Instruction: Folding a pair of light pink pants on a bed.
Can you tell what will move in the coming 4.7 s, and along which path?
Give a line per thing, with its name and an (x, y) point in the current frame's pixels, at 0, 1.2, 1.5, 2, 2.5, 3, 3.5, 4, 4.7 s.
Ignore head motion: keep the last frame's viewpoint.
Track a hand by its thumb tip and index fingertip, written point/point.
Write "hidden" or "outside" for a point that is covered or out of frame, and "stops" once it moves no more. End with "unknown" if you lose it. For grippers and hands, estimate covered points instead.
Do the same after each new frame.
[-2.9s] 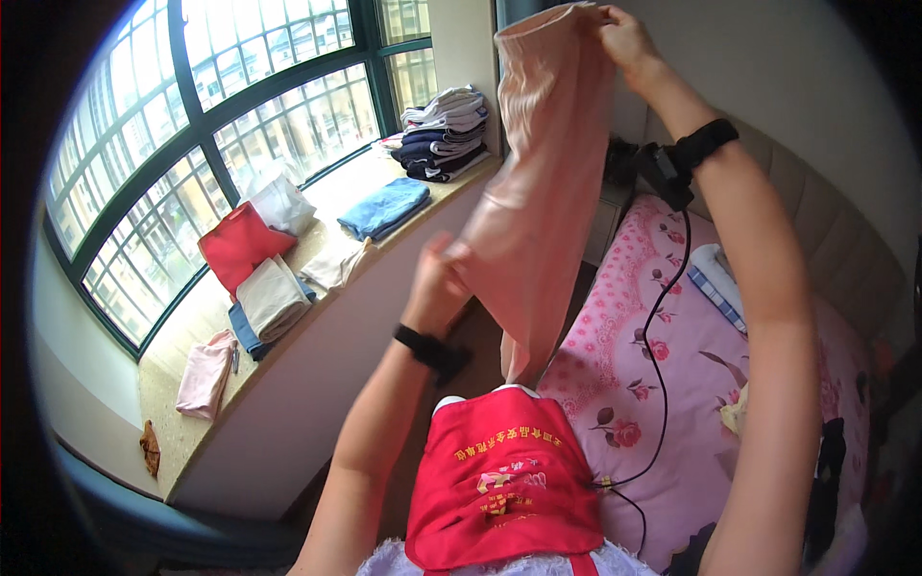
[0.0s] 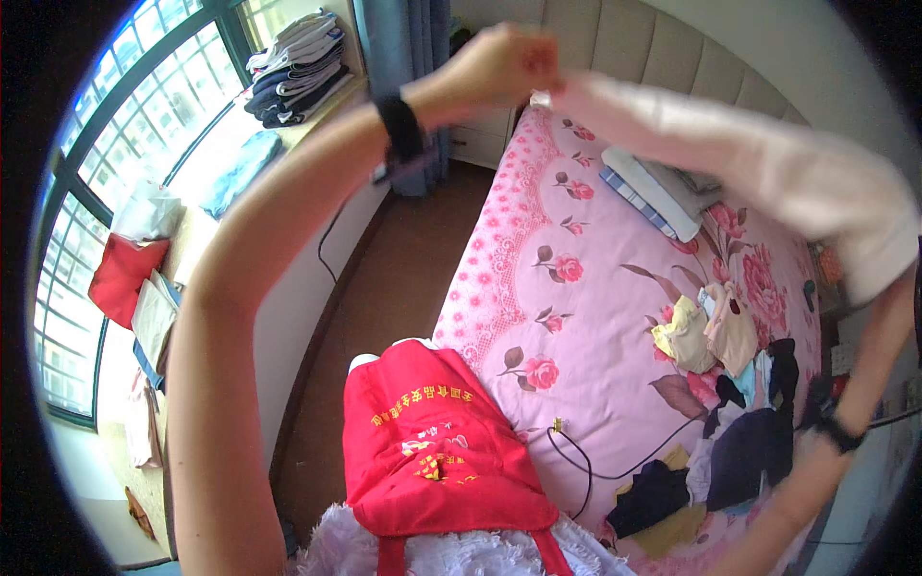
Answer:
light pink pants: (742, 156) (571, 332) (574, 332) (568, 315) (567, 288) stops
left hand: (561, 87)/(545, 76) (504, 351)/(514, 350) (523, 397)/(549, 380) (556, 414)/(568, 394) (549, 367)/(534, 368) (539, 381)/(532, 370) (536, 375)/(532, 368) (548, 379)/(536, 366) (549, 374)/(536, 367)

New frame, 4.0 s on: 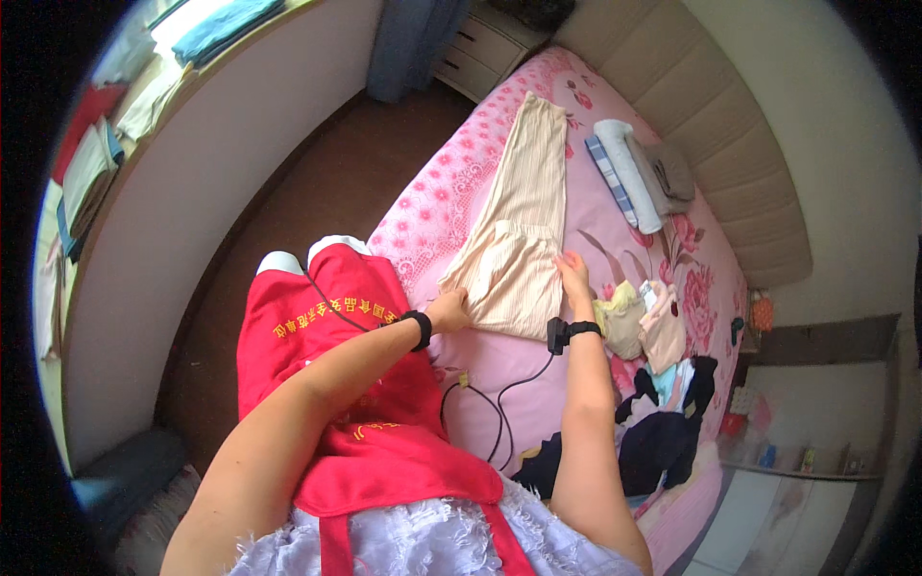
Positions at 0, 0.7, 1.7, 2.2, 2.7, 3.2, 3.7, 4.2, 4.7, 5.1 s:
light pink pants: (519, 230) (518, 235) (506, 263) (502, 262) (501, 268) (498, 263) (504, 260) (503, 255) (494, 257) (502, 261)
left hand: (473, 321)/(462, 305) (476, 317)/(463, 306) (480, 267)/(471, 252) (483, 241)/(485, 233) (472, 287)/(457, 260) (460, 280)/(458, 248) (487, 272)/(464, 241) (484, 271)/(475, 249) (421, 291)/(409, 277) (426, 309)/(423, 300)
right hand: (555, 256)/(563, 250) (551, 316)/(544, 326) (518, 372)/(517, 363) (516, 365)/(512, 364) (515, 374)/(521, 373) (512, 363)/(526, 363) (534, 308)/(550, 303) (520, 283)/(540, 273) (507, 377)/(495, 377) (481, 343)/(476, 340)

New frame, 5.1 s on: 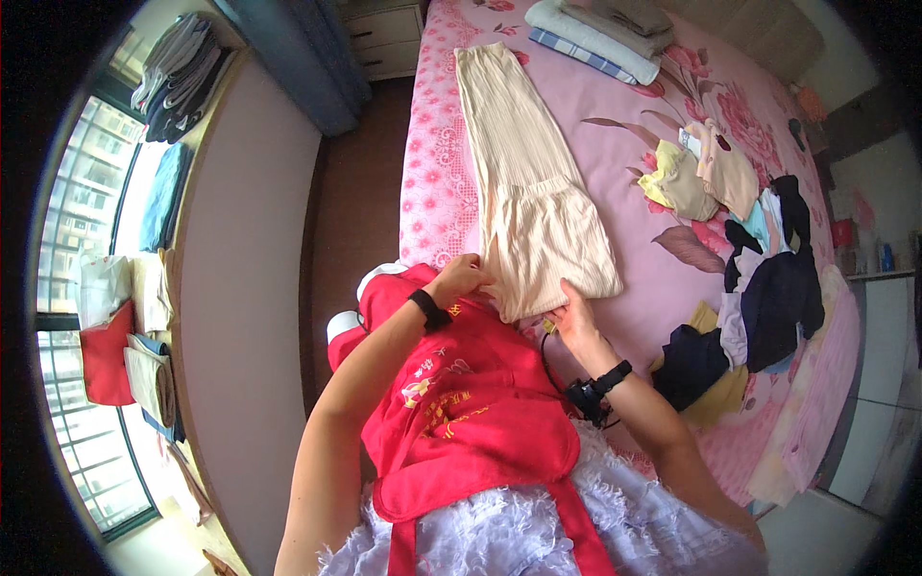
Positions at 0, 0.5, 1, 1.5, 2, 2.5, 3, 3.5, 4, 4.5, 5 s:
light pink pants: (533, 194) (574, 205) (592, 219) (579, 220) (578, 212) (552, 221) (549, 230) (557, 233) (551, 234) (533, 240) (551, 234)
left hand: (491, 280)/(485, 273) (574, 312)/(565, 300) (464, 159)/(463, 167) (472, 107)/(474, 118) (444, 115)/(444, 112) (373, 143)/(378, 137) (281, 182)/(282, 192) (91, 274)/(101, 237) (220, 233)/(235, 226) (411, 185)/(417, 187) (380, 207)/(392, 221)
right hand: (560, 281)/(556, 279) (656, 280)/(664, 263) (666, 304)/(673, 314) (655, 311)/(663, 314) (656, 308)/(669, 312) (645, 293)/(663, 290) (641, 312)/(671, 293) (607, 318)/(625, 285) (610, 323)/(627, 290) (637, 312)/(644, 298) (570, 243)/(582, 216)

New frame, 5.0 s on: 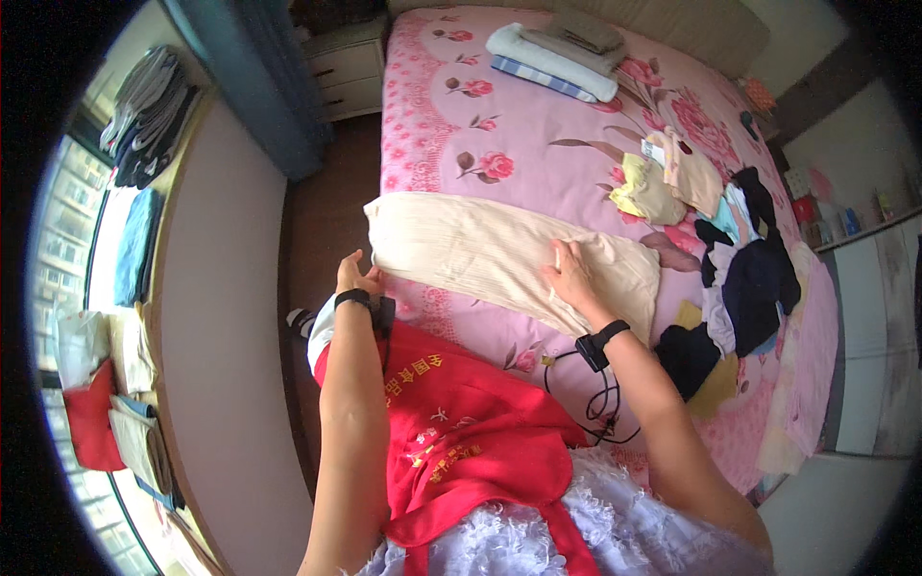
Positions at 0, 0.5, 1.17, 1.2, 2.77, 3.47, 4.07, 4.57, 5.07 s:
light pink pants: (519, 259) (497, 259) (494, 258) (490, 259) (537, 269) stops
left hand: (343, 256)/(357, 269) (348, 243)/(351, 241) (337, 231)/(337, 234) (342, 225)/(340, 228) (446, 249)/(432, 240) (450, 234)/(439, 245) (448, 230)/(436, 243) (445, 233)/(434, 248) (439, 225)/(442, 228)
right hand: (539, 265)/(546, 236) (572, 241)/(557, 228) (545, 257)/(543, 227) (542, 262)/(540, 232) (543, 264)/(557, 236) (523, 264)/(543, 228) (534, 269)/(559, 233) (522, 254)/(547, 224) (569, 255)/(593, 226)

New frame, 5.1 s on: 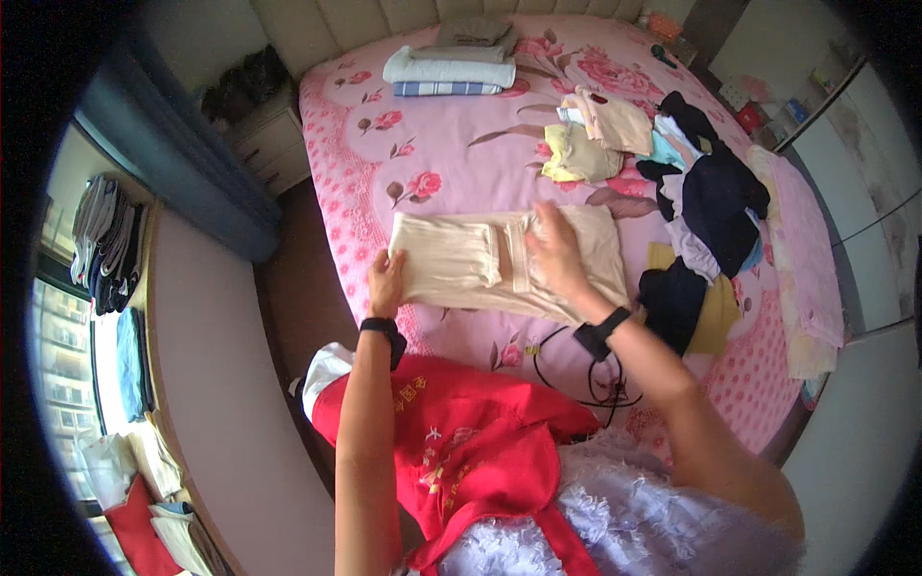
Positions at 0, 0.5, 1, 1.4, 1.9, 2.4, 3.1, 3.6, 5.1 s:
light pink pants: (510, 264) (421, 270) (408, 274) (389, 246) (390, 252) (397, 252) (405, 247) (435, 241) (411, 241)
left hand: (400, 251)/(404, 253) (307, 239)/(307, 241) (291, 242)/(290, 244) (269, 250)/(269, 247) (283, 267)/(281, 264) (285, 257)/(280, 255) (319, 221)/(317, 214) (463, 244)/(457, 229) (351, 236)/(344, 221)
right hand: (527, 238)/(541, 204) (570, 258)/(585, 229) (499, 254)/(506, 246) (487, 203)/(491, 186) (488, 254)/(487, 256) (477, 294)/(501, 270) (508, 273)/(514, 267) (504, 248)/(504, 250) (368, 226)/(358, 212)

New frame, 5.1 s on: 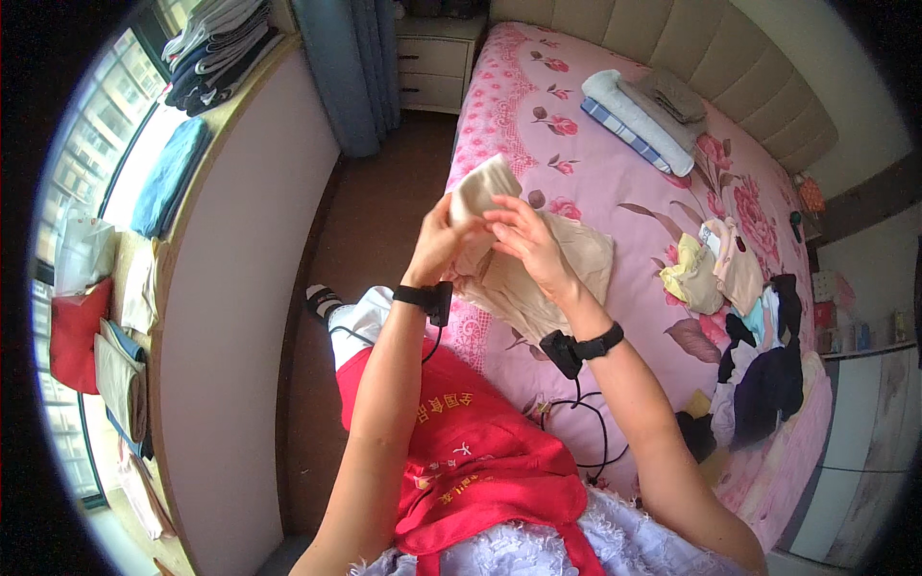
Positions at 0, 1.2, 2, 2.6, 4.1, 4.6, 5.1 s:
light pink pants: (530, 266) (504, 255) (546, 276) (517, 268) (518, 268) (553, 273) (556, 280)
left hand: (478, 221)/(476, 198) (398, 205)/(405, 208) (394, 206)/(404, 207) (395, 204)/(404, 205) (436, 199)/(452, 197) (598, 291)/(605, 272) (529, 262)/(545, 244)
right hand: (504, 227)/(501, 205) (512, 246)/(535, 228) (686, 314)/(685, 303) (615, 254)/(625, 240) (565, 267)/(582, 241) (625, 271)/(595, 270) (604, 270)/(605, 255)

